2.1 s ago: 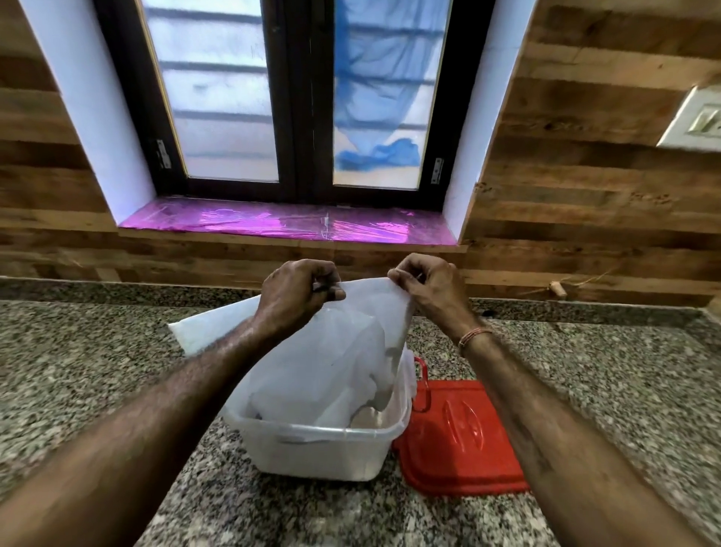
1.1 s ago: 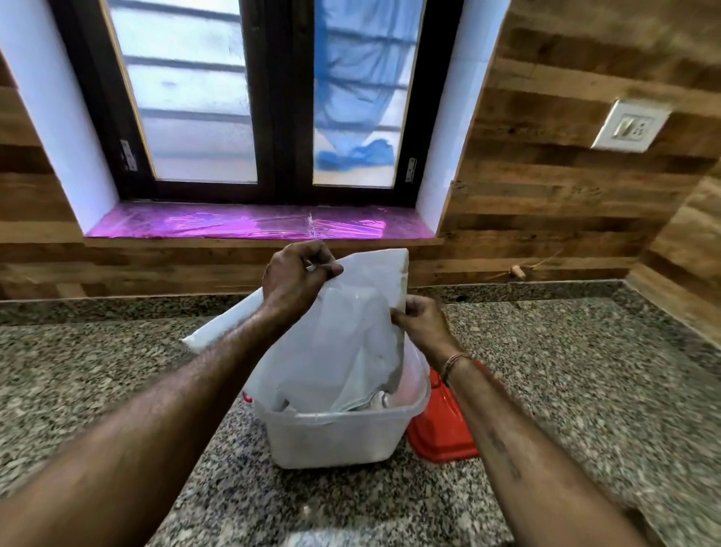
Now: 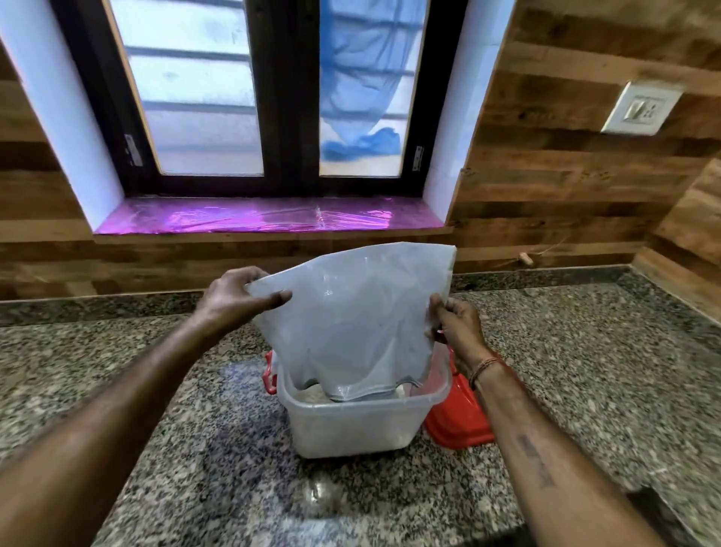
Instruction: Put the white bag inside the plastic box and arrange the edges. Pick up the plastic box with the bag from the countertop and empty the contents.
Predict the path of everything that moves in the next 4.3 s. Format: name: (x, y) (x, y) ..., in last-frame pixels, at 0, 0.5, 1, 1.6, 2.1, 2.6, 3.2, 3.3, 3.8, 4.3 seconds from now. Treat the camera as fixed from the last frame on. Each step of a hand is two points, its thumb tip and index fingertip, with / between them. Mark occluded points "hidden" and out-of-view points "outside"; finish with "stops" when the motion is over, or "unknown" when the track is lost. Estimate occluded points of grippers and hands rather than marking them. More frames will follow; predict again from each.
white plastic bag: (355, 318) (358, 304) (359, 302) (349, 304) (329, 296) (324, 304) (317, 291) (314, 288) (334, 277) (268, 292)
left hand: (293, 293)/(274, 291) (283, 272)/(276, 278) (282, 297)/(271, 298) (294, 324)/(284, 318) (287, 310)/(278, 309) (276, 326)/(270, 315) (278, 327)/(272, 323) (271, 316)/(264, 314) (277, 301)/(273, 307) (134, 297)/(127, 303)
right hand: (430, 293)/(424, 311) (440, 296)/(431, 306) (447, 303)/(442, 305) (439, 301)/(436, 305) (432, 304)/(427, 305) (428, 297)/(420, 298) (426, 295)/(417, 291) (426, 291)/(420, 288) (426, 289)/(425, 296) (322, 269)/(326, 278)

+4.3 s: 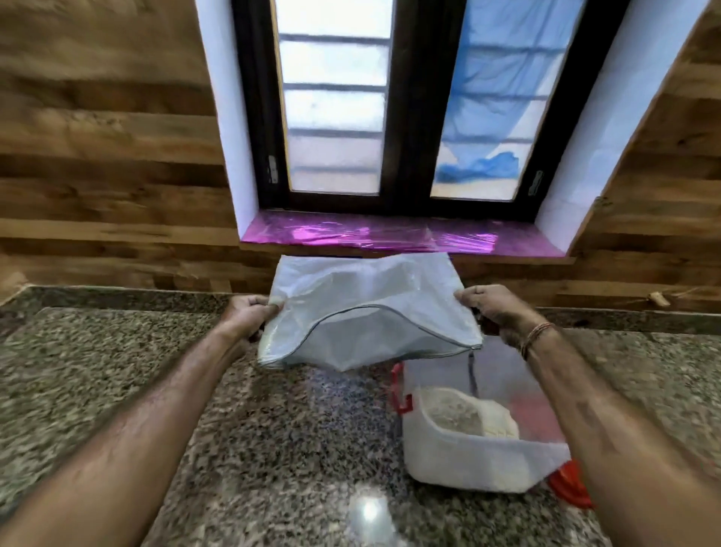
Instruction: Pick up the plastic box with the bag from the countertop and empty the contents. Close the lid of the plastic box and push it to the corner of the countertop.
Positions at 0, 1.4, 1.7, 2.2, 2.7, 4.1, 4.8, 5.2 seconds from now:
white plastic bag: (370, 307) (272, 439) (263, 436) (219, 433) stops
translucent plastic box: (479, 423) (479, 423) (479, 423) (479, 423) (479, 423) (479, 423) (490, 435) (477, 440)
red plastic lid: (567, 479) (567, 479) (567, 479) (567, 479) (567, 479) (649, 396) (489, 357) (483, 366)
left hand: (284, 305)/(279, 310) (158, 491)/(159, 464) (201, 449)/(183, 429) (395, 369)/(371, 350) (607, 403)/(557, 375) (612, 364)/(565, 357) (442, 343)/(423, 347) (429, 345)/(408, 349)
right hand: (453, 295)/(457, 305) (329, 456)/(345, 451) (303, 423)/(322, 405) (464, 366)/(464, 347) (626, 400)/(631, 394) (720, 406)/(699, 406) (546, 340)/(547, 352) (539, 350)/(546, 361)

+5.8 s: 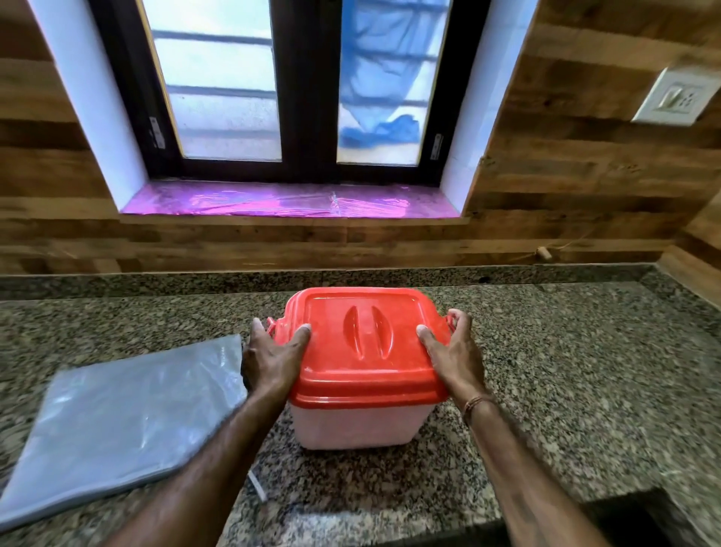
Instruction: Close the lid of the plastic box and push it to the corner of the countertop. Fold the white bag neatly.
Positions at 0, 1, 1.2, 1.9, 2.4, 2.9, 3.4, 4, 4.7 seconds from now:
white plastic bag: (130, 423) (130, 423) (130, 423) (130, 423) (130, 423) (183, 414) (190, 433) (204, 465) (214, 450)
translucent plastic box: (363, 412) (359, 399) (353, 350) (348, 308) (349, 295) stops
red plastic lid: (366, 341) (360, 326) (355, 284) (350, 249) (336, 247) stops
left hand: (307, 320)/(261, 314) (301, 308)/(288, 330) (306, 267)/(293, 290) (306, 234)/(296, 253) (250, 291)/(223, 299) (82, 437)/(13, 442) (85, 481)/outside (103, 470)/(73, 456) (106, 445)/(95, 451)
right hand: (416, 325)/(450, 312) (409, 304)/(416, 328) (400, 269)/(405, 291) (388, 234)/(393, 253) (323, 261)/(343, 238) (222, 411)/(251, 406) (220, 423)/(216, 428) (229, 441)/(228, 445) (252, 412)/(250, 421)

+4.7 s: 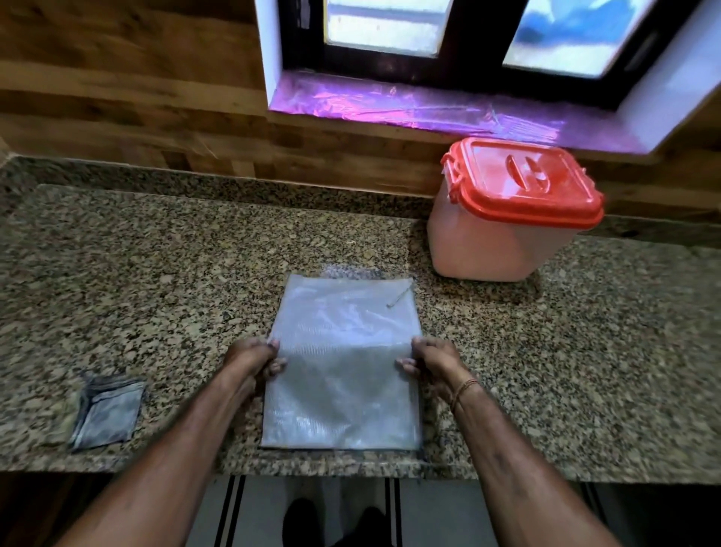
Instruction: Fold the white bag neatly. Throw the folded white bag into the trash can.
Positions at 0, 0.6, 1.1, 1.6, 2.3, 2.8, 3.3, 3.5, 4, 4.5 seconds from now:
white plastic bag: (342, 361) (317, 325) (319, 370) (331, 359) (321, 375) (295, 326) (199, 518) outside outside outside
left hand: (277, 347)/(271, 352) (262, 333)/(251, 360) (261, 382)/(244, 390) (302, 393)/(281, 363) (293, 369)/(281, 377) (258, 322)/(261, 347) outside outside outside outside
right hand: (411, 341)/(410, 350) (385, 330)/(393, 348) (393, 376)/(403, 384) (355, 379)/(356, 391) (360, 361)/(361, 370) (343, 332)/(348, 343) (264, 505)/(267, 471) outside outside outside

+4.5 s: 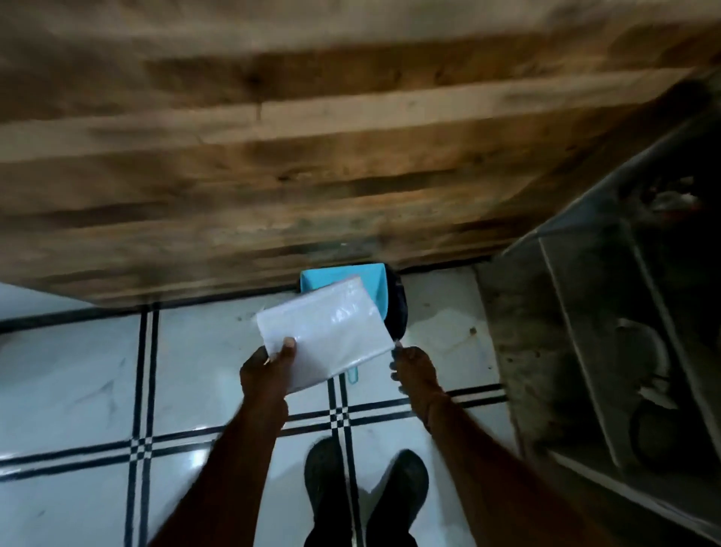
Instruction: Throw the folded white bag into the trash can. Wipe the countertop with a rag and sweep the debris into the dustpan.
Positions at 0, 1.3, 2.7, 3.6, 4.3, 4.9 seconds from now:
white plastic bag: (327, 333) (330, 309) outside hidden hidden hidden
blue dustpan: (347, 284) (409, 353) outside outside outside outside
left hand: (295, 340)/(292, 345) (321, 315)/(317, 320) outside outside outside outside
right hand: (390, 343)/(392, 361) (416, 400)/(421, 401) outside outside outside outside

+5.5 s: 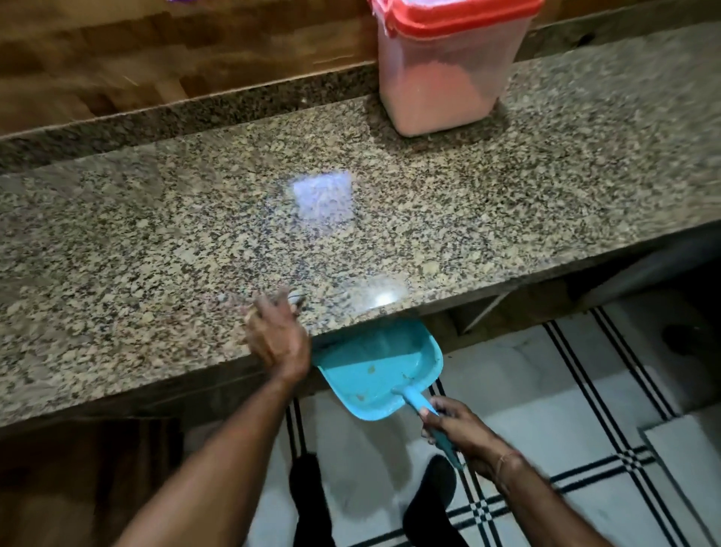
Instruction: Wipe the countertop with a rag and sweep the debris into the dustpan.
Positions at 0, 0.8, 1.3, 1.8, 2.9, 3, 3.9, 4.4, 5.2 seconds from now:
blue dustpan: (380, 369) (484, 348) (489, 328) (483, 328) (501, 325) (509, 323) (535, 314) (577, 304) (608, 292)
grey rag: (286, 302) (481, 265) (454, 249) (427, 211) (474, 171) (435, 148) (544, 164) (642, 178) (550, 145)
left hand: (284, 303)/(277, 298) (462, 267)/(455, 258) (437, 260)/(433, 244) (418, 223)/(414, 225) (473, 190)/(464, 186) (426, 168)/(416, 161) (524, 179)/(523, 179) (604, 195)/(607, 199) (520, 167)/(511, 156)
right hand: (420, 415)/(419, 421) (511, 390)/(508, 398) (526, 368)/(520, 374) (510, 366)/(507, 373) (529, 363)/(527, 373) (538, 362)/(532, 371) (579, 351)/(570, 357) (634, 344)/(624, 347) (668, 335)/(655, 338)

